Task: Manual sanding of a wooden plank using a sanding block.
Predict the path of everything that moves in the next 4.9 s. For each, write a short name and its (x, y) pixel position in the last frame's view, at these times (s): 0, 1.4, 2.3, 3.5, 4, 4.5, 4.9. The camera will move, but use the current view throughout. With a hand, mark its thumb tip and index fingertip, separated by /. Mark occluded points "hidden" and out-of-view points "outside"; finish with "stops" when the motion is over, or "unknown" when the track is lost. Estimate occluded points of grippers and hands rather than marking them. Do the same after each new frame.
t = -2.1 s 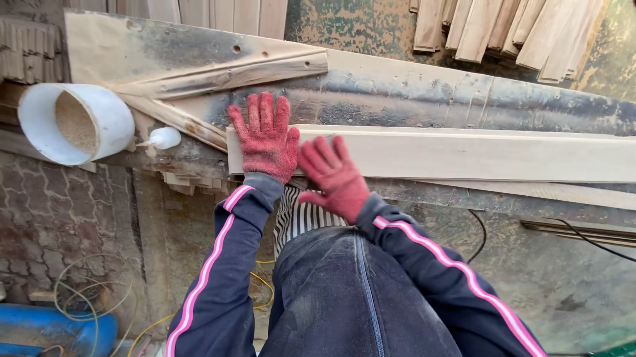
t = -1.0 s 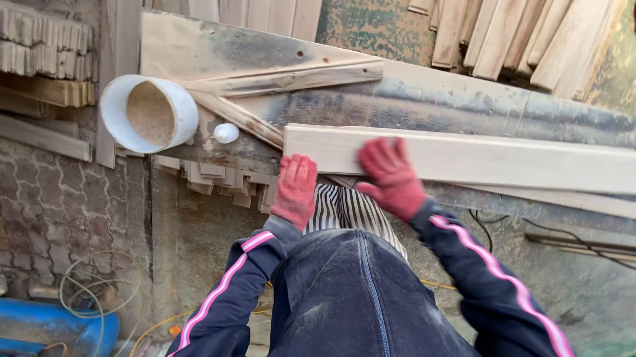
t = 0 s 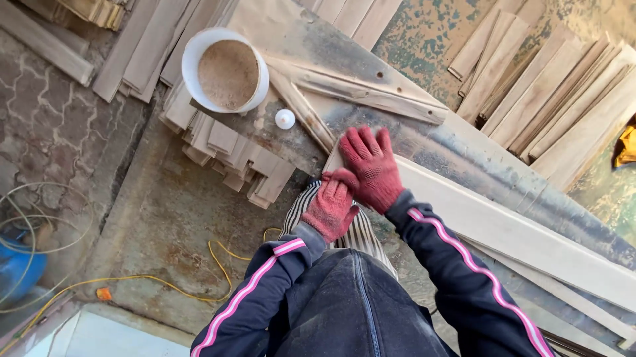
small grey sanding pad: hidden (416, 181) (388, 148) (382, 167) (368, 154) hidden hidden
left hand: (355, 208)/(353, 187) (355, 205)/(355, 184) (352, 210)/(354, 186) (330, 214)/(324, 199) (325, 194)/(318, 172) (424, 185)/(423, 166) (416, 175)/(425, 162)
right hand: (327, 176)/(341, 139) (383, 218)/(387, 184) (345, 183)/(358, 152) (349, 207)/(353, 178) (325, 196)/(335, 160) (455, 225)/(482, 218) (476, 235)/(496, 225)

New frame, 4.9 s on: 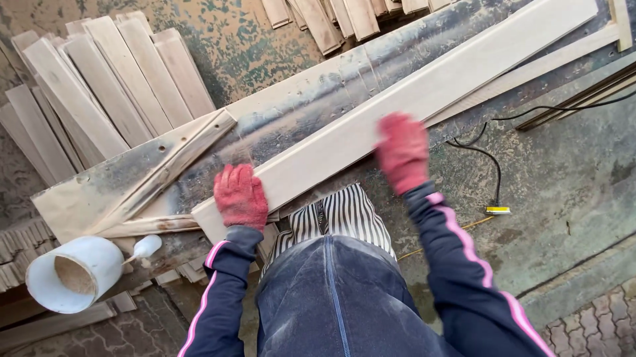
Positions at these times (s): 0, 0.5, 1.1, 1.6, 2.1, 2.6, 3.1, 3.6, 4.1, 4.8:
left hand: (260, 179)/(252, 166) (257, 179)/(249, 167) (253, 182)/(245, 169) (250, 182)/(240, 169) (248, 182)/(237, 169) (248, 183)/(238, 170) (249, 184)/(240, 170) (247, 182)/(237, 169) (247, 183)/(237, 169) (286, 144)/(267, 135)
right hand: (363, 158)/(369, 133) (337, 156)/(333, 128) (295, 184)/(291, 154) (270, 192)/(268, 162) (272, 198)/(265, 174) (273, 202)/(273, 170) (271, 211)/(275, 174) (280, 191)/(286, 155) (279, 202)/(279, 168) (376, 164)/(365, 135)

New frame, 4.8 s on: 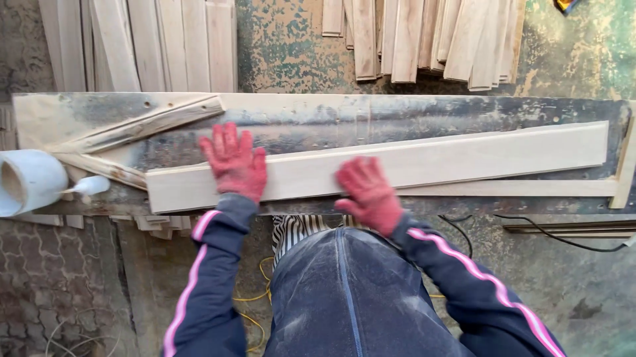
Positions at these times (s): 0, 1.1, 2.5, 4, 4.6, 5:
small grey sanding pad: hidden (461, 159) hidden hidden (523, 125) (587, 101)
left hand: (261, 151)/(248, 135) (288, 143)/(270, 129) (282, 145)/(264, 129) (342, 143)/(332, 136) (371, 138)/(358, 137) (371, 136)/(358, 135)
right hand: (334, 205)/(336, 172) (433, 191)/(441, 156) (439, 175)/(447, 146) (435, 174)/(453, 148) (486, 137)/(516, 115) (561, 105)/(589, 96)

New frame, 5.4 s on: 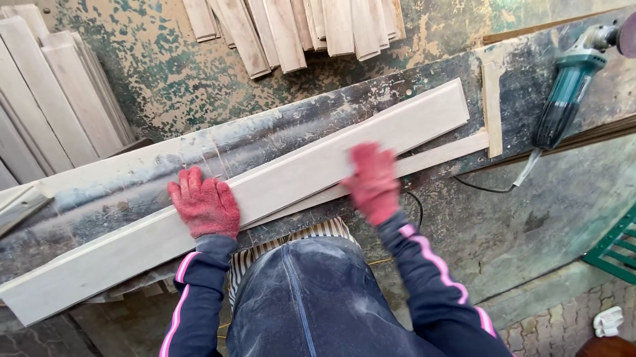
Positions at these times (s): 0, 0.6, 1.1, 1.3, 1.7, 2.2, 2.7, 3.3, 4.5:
small grey sanding pad: (409, 107) (352, 148) (303, 184) hidden hidden hidden hidden (275, 201) (221, 216)
left hand: (224, 184)/(214, 185) (222, 183)/(213, 187) (219, 185)/(209, 189) (220, 184)/(211, 188) (178, 206)/(152, 198) (132, 269)/(99, 259) (135, 299)/(97, 278) (134, 305)/(96, 280) (138, 300)/(98, 276)
right hand: (350, 173)/(363, 141) (318, 201)/(315, 170) (288, 225)/(281, 194) (302, 216)/(295, 185) (345, 191)/(346, 163) (164, 277)/(152, 245) (255, 211)/(269, 185) (256, 210)/(271, 186) (207, 228)/(203, 207)

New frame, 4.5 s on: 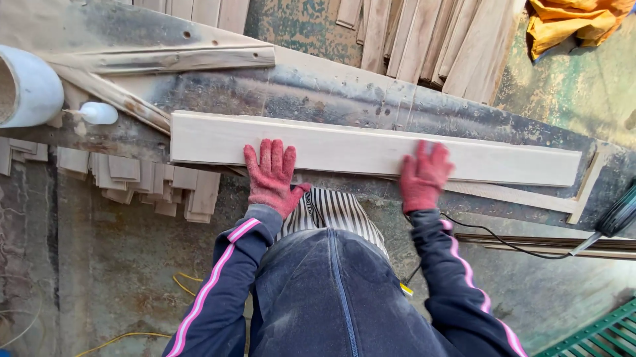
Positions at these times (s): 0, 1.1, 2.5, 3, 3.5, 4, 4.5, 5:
small grey sanding pad: (425, 151) (352, 160) hidden (306, 122) (330, 127) (355, 138) (378, 149) (374, 129)
left hand: (312, 191)/(290, 152) (267, 189)/(231, 146) (268, 186)/(233, 145) (269, 184)/(232, 145) (266, 182)/(232, 139) (270, 185)/(237, 145) stops
right hand: (397, 157)/(409, 138) (328, 186)/(334, 160) (367, 158)/(378, 130) (284, 170)/(289, 132) (304, 169)/(314, 135) (306, 175)/(314, 141) (345, 170)/(357, 143) (339, 158)/(354, 131)

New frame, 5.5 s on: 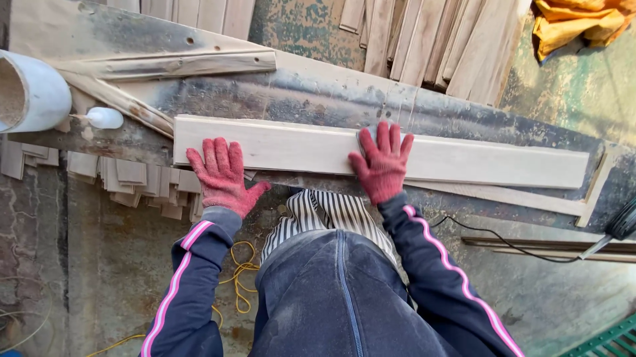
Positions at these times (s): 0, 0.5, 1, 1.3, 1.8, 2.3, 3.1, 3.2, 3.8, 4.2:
small grey sanding pad: (376, 137) (375, 150) (378, 135) (352, 145) (500, 168) (546, 170) (519, 168) stops
left hand: (268, 187)/(234, 147) (269, 188)/(235, 149) (271, 187)/(236, 149) (272, 187)/(236, 147) (293, 167)/(249, 136) (429, 153)/(409, 123) (438, 154)/(421, 125) stops
right hand: (347, 159)/(362, 136) (344, 170)/(359, 147) (346, 158)/(360, 136) (315, 187)/(326, 153) (457, 172)/(486, 155) (521, 175)/(542, 161) (536, 169)/(555, 158) (496, 182)/(507, 157) (492, 198)/(501, 170) (485, 184)/(503, 161)

